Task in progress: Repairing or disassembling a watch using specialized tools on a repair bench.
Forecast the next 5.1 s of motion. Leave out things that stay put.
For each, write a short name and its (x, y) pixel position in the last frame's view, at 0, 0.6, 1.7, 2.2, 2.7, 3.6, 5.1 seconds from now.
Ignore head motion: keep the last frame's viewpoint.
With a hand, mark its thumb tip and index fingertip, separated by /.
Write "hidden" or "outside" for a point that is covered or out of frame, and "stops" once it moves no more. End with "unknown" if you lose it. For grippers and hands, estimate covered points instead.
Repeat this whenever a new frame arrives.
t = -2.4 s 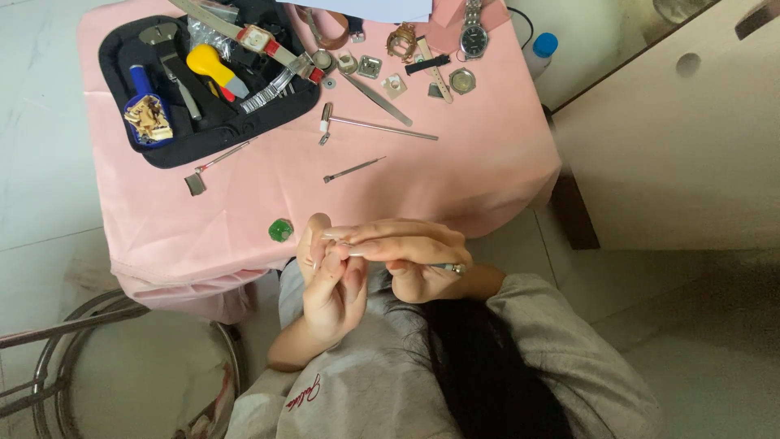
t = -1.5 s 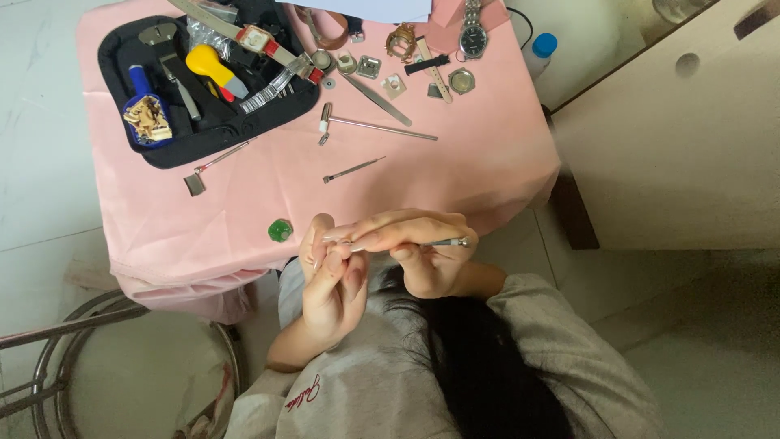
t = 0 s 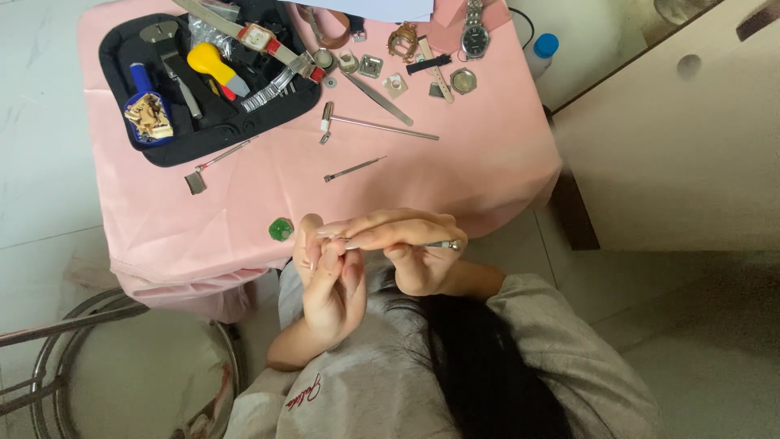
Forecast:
left hand: (331, 245)/(312, 258) (339, 243)/(319, 258) (337, 246)/(317, 259) (342, 246)/(321, 260) (338, 242)/(314, 256) (340, 244)/(323, 259) (334, 241)/(329, 255)

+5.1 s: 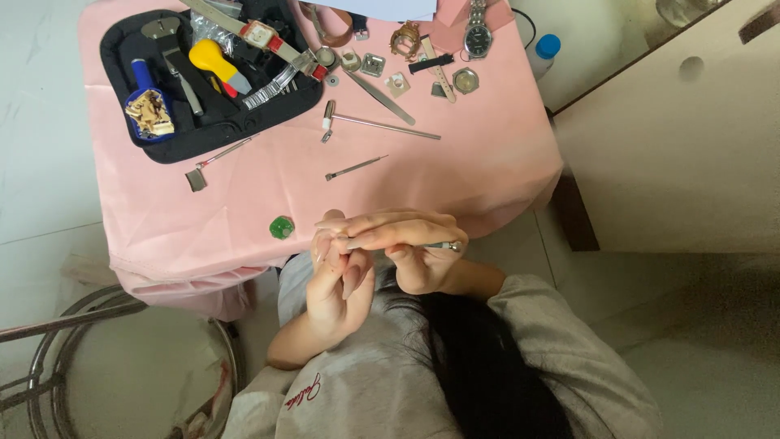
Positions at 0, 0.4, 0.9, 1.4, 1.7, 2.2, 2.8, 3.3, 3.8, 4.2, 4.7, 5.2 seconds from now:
slim metal precision screwdriver: (423, 245) (421, 241) (423, 264) (423, 267) (424, 257) (423, 248) (421, 243) (423, 257) (424, 258) (421, 253) (422, 269) (424, 258)
right hand: (383, 253)/(359, 239) (381, 249)/(361, 238) (394, 266)/(365, 245) (393, 267)/(369, 245) (395, 261)/(366, 241) (396, 254)/(362, 245) (396, 254)/(361, 249) (406, 266)/(366, 250) (399, 267)/(364, 251) (396, 261)/(360, 248) (401, 270)/(370, 254) (406, 267)/(367, 250)

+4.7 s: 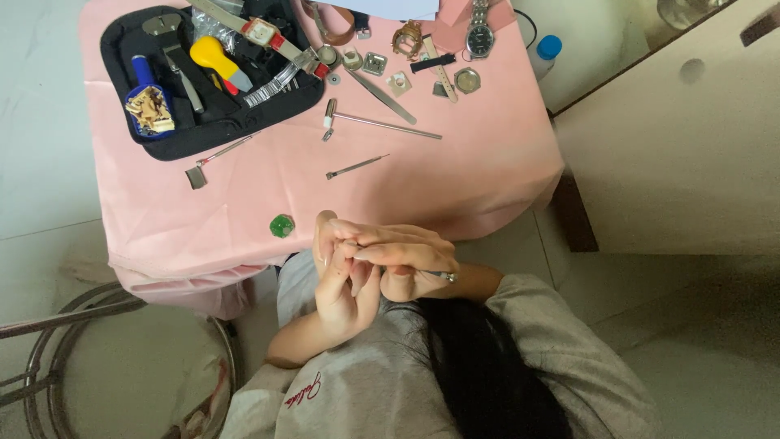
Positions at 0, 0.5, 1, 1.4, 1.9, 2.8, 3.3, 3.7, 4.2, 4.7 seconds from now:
slim metal precision screwdriver: (423, 270) (425, 258) (424, 247) (415, 268) (409, 252) (414, 244) (414, 245) (418, 258) (413, 256) (410, 259)
left hand: (348, 240)/(336, 251) (349, 240)/(331, 254) (348, 242)/(332, 257) (336, 239)/(335, 259) (340, 240)/(333, 248) (343, 236)/(329, 252) (338, 234)/(328, 245) (341, 234)/(343, 235) (334, 233)/(344, 228) (327, 223)/(339, 228)
right hand: (402, 270)/(371, 254) (408, 267)/(368, 249) (409, 255)/(364, 243) (386, 271)/(363, 249) (384, 255)/(362, 235) (393, 248)/(361, 237) (396, 251)/(363, 238) (402, 264)/(372, 239) (396, 255)/(373, 234) (382, 248)/(364, 228)

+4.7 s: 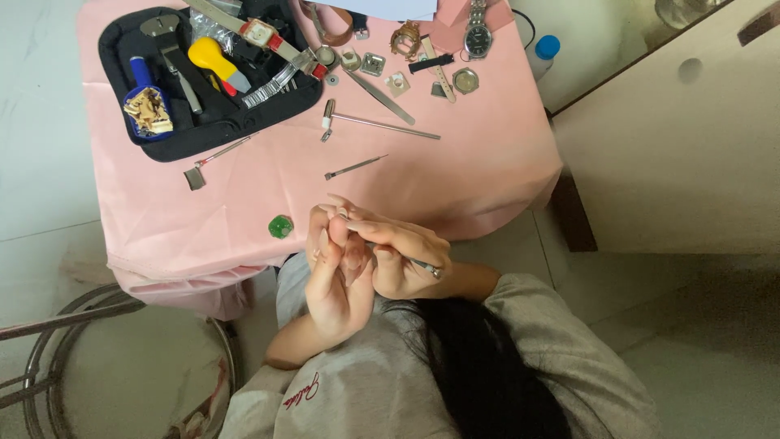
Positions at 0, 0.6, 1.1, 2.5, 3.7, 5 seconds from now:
slim metal precision screwdriver: (408, 260) (408, 244) (405, 233) (424, 264) (412, 254) (428, 278)
left hand: (325, 223)/(337, 229) (333, 227)/(331, 230) (332, 230)/(329, 237) (327, 275)/(327, 254) (323, 269)/(326, 231) (321, 274)/(304, 268)
right hand: (380, 249)/(362, 229) (394, 241)/(368, 223) (389, 232)/(364, 220) (412, 274)/(376, 253) (401, 262)/(363, 235) (402, 278)/(376, 251)

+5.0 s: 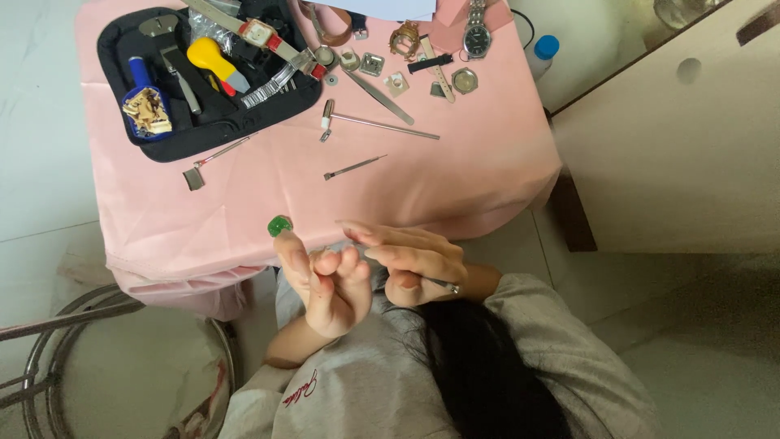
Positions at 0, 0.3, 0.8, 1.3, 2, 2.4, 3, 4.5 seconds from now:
slim metal precision screwdriver: (427, 279) (428, 291) (428, 294) (422, 264) (402, 237) (433, 167) (324, 57) hidden
left hand: (320, 275)/(302, 269) (308, 276)/(298, 280) (304, 267)/(297, 271) (315, 248)/(303, 240) (311, 246)/(294, 205) (262, 220)/(275, 181) (290, 99)/(306, 102) (167, 27)/(237, 41)
right hand: (400, 279)/(374, 252) (394, 290)/(372, 266) (389, 285)/(365, 263) (386, 264)/(364, 241) (389, 236)/(365, 215) (397, 147)/(371, 144) (308, 62)/(296, 21) (318, 104)/(294, 91)

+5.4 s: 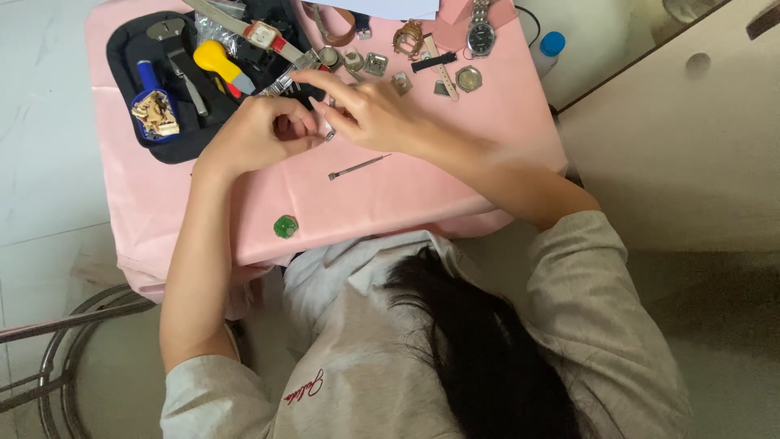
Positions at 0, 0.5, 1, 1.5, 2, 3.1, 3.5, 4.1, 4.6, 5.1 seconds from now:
left hand: (316, 141)/(313, 139) (321, 142)/(310, 140) (321, 142)/(313, 139) (323, 143)/(305, 143) (308, 136)/(308, 128) (308, 125)/(305, 131) (305, 142)/(311, 129) (309, 137)/(315, 131) (304, 122)/(315, 119) (318, 118)/(302, 105)

